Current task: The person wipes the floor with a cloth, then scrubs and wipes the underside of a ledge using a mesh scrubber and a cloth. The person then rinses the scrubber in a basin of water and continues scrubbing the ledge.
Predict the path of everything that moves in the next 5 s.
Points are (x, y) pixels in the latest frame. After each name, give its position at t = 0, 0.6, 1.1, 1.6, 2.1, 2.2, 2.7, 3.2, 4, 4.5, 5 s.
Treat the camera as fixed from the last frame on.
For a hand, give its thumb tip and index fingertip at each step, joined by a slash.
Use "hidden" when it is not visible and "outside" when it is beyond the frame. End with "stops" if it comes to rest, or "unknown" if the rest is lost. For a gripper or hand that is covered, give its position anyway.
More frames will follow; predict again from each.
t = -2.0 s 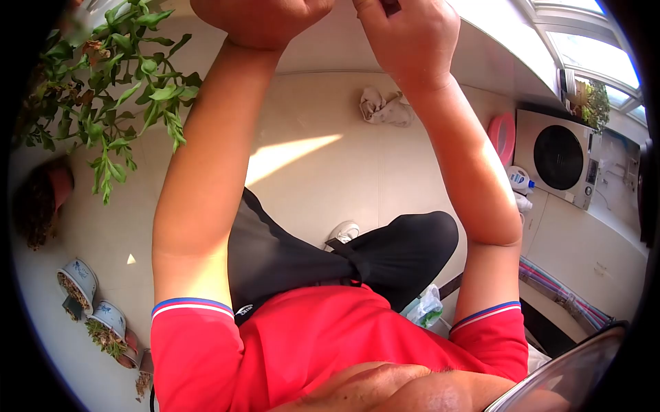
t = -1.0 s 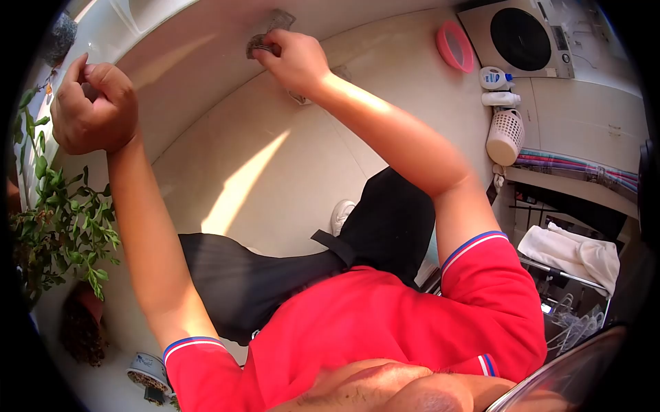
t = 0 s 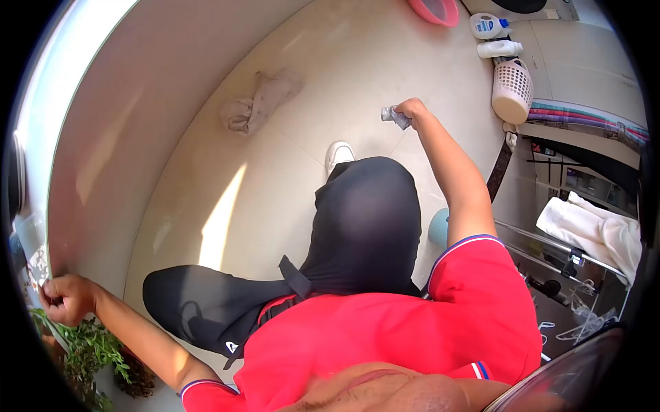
gray mesh scrubber: (395, 116) (418, 15) (424, 14) (419, 23) (410, 43) (410, 47) (417, 62) (402, 46) (401, 39) (412, 45) (433, 33)
pink plastic basin: (434, 8) (434, 8) (436, 10) (429, 13) (419, 24) (417, 29) (411, 34) stops
left hand: (44, 292)/(41, 288) (50, 288)/(48, 290) (50, 286)/(52, 295) (48, 292)/(48, 296) (52, 282)/(48, 295) (52, 277)/(48, 292) (56, 267)/(52, 289) (52, 261)/(47, 283) (59, 281)/(55, 305) (60, 268)/(53, 294) (57, 266)/(52, 287)
right hand: (394, 107)/(396, 109) (432, 14)/(426, 17) (433, 13)/(430, 13) (424, 22)/(423, 20) (415, 43)/(416, 40) (415, 48)/(416, 45) (434, 56)/(428, 57) (404, 46)/(406, 46) (398, 41)/(398, 44) (406, 40)/(409, 46) (430, 28)/(425, 33)

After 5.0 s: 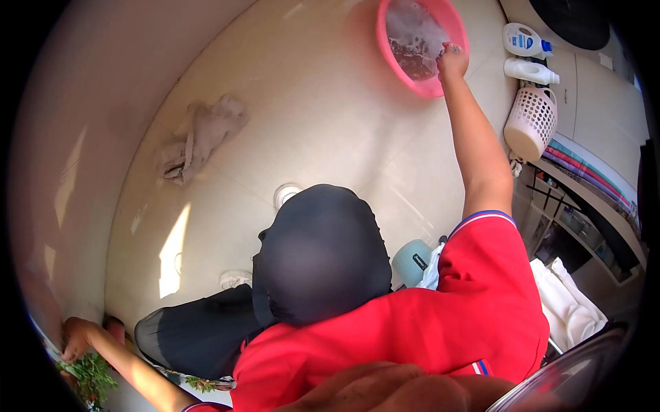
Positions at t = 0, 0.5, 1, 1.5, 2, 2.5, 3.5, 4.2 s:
gray mesh scrubber: (452, 49) (448, 62) hidden hidden hidden hidden (89, 376) (57, 319)
right hand: (448, 41)/(440, 45) (450, 53)/(445, 52) (456, 41)/(454, 48) (448, 43)/(450, 56) (441, 60)/(440, 56) (439, 72)/(441, 74) unknown

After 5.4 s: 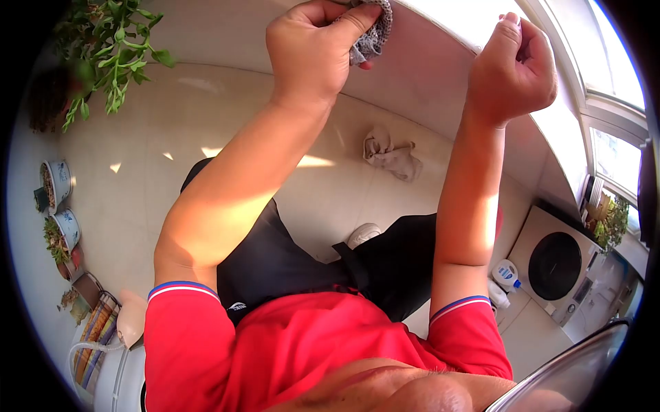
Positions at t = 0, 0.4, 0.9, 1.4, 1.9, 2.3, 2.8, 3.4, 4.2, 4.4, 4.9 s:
gray mesh scrubber: (371, 31) (359, 37) (341, 25) (346, 18) (393, 24) (329, 10) (358, 12) (394, 66) (405, 72) (415, 73) (241, 9)
left hand: (364, 21)/(360, 31) outside/(355, 16) outside/(307, 1) outside/(327, 10) outside/(365, 20) outside/(317, 1) outside/(333, 12) (383, 48)/(375, 60) (411, 51)/(403, 68) (424, 39)/(414, 58) outside/(239, 5)

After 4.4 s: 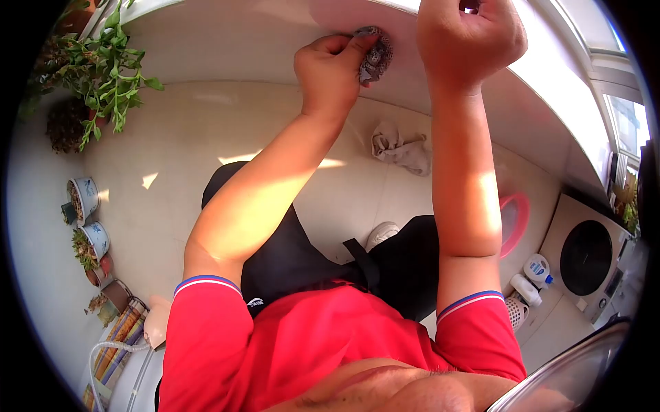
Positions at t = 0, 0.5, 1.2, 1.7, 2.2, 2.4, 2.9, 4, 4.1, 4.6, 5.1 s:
gray mesh scrubber: (373, 55) (209, 32) (169, 34) (181, 40) (354, 68) (345, 93) (334, 159) (426, 168) (422, 165) (419, 164) (417, 165)
off-white cloth: (400, 149) (400, 149) (400, 149) (400, 149) (400, 149) (400, 149) (400, 149) (321, 125) (248, 135) (166, 56) (418, 76)
left hand: (373, 18)/(372, 40) (191, 19)/(209, 29) (142, 30)/(166, 30) (163, 29)/(186, 37) (349, 56)/(337, 49) (336, 65)/(335, 56) (326, 126)/(325, 116) (315, 126)/(304, 117) (246, 130)/(240, 130) (205, 28)/(208, 27) (447, 89)/(451, 78)
right hand: outside outside outside outside outside/(453, 2) outside/(447, 10) (345, 163)/(338, 153) (434, 168)/(432, 161) (432, 166)/(429, 160) stops

